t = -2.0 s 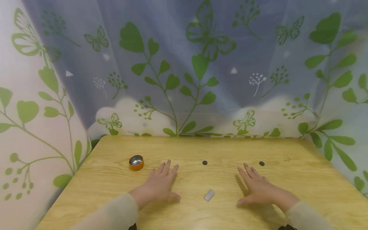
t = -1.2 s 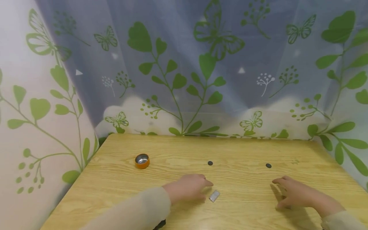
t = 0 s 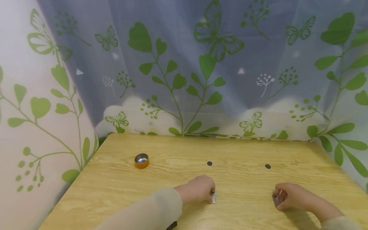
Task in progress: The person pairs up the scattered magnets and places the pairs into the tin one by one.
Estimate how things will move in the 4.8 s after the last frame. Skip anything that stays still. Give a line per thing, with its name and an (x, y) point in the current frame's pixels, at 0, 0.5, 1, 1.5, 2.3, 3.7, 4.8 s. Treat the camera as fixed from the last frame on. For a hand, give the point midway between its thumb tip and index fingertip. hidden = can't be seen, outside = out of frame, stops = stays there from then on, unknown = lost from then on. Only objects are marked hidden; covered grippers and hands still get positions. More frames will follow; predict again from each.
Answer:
silver rectangular magnet: (213, 197) (218, 199) (223, 199) (229, 201) (236, 201) (243, 203) (249, 200)
silver rectangular magnet: (277, 200) (272, 201) (269, 200) (266, 200) (261, 200) (256, 200) (254, 198)
left hand: (211, 194) (216, 195) (220, 196) (224, 198) (231, 199) (238, 199) (244, 202)
right hand: (272, 199) (268, 198) (265, 198) (262, 198) (257, 198) (252, 198) (246, 198)

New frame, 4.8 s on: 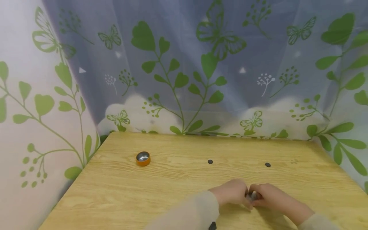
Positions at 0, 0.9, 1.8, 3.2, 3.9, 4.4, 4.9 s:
silver rectangular magnet: (249, 197) (247, 196) (253, 198) (224, 177) (212, 174) (199, 171) (189, 167)
silver rectangular magnet: (254, 195) (252, 194) (254, 192) (222, 172) (210, 168) (198, 165) (188, 162)
left hand: (244, 199) (150, 151) (147, 156) stops
right hand: (246, 196) (245, 194) (249, 191) (223, 169) (212, 167) (201, 164) (192, 161)

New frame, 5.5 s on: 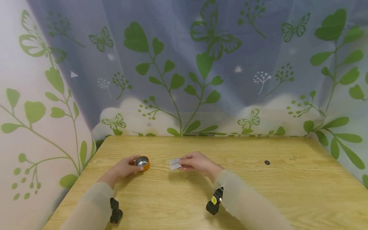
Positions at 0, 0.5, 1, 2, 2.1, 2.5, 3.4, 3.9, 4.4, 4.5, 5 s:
silver rectangular magnet: (176, 167) (167, 164) (160, 163) (146, 163) (146, 163) hidden hidden hidden hidden hidden hidden
silver rectangular magnet: (175, 162) (166, 159) (159, 159) (145, 158) (145, 159) hidden hidden hidden hidden hidden hidden
left hand: (145, 160) (144, 160) (144, 160) (145, 160) (145, 160) (144, 160) (145, 160) (145, 160) (148, 155) (155, 153) (188, 158)
right hand: (179, 160) (171, 157) (164, 157) (151, 157) (150, 157) (146, 160) (145, 163) (171, 163) (208, 163) (219, 161) (258, 157)

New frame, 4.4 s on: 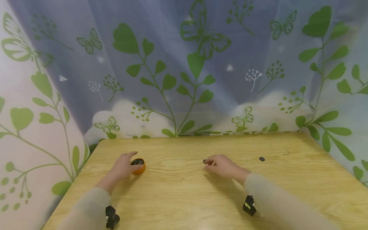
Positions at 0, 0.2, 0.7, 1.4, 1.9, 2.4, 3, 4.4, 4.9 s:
black round magnet: (205, 161) (205, 161) (205, 161) (205, 161) (206, 162) (212, 163) (225, 165) (234, 165) (235, 165)
black round magnet: (262, 159) (262, 159) (260, 159) (258, 159) (252, 161) (243, 163) (237, 163) stops
left hand: (143, 157) (150, 155) (183, 158) (204, 161) (205, 161) (211, 162) (222, 164) (217, 161) (190, 160)
right hand: (204, 163) (214, 160) (252, 154) (255, 159) (250, 160) (242, 162) (236, 162) stops

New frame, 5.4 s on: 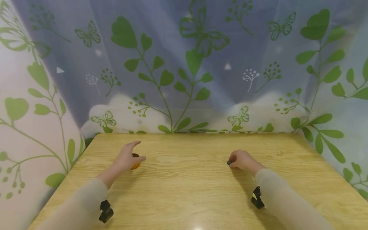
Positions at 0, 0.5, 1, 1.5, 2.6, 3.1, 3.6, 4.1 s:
black round magnet: (229, 163) (232, 163) (233, 160) (217, 157) (188, 153) (171, 153) (154, 153) (143, 154)
black round magnet: (230, 162) (233, 162) (234, 159) (218, 156) (190, 151) (173, 152) (156, 152) (144, 153)
left hand: (146, 148) (136, 156) stops
right hand: (228, 162) (231, 161) (232, 159) (216, 156) (189, 151) (173, 151) (157, 151) (146, 152)

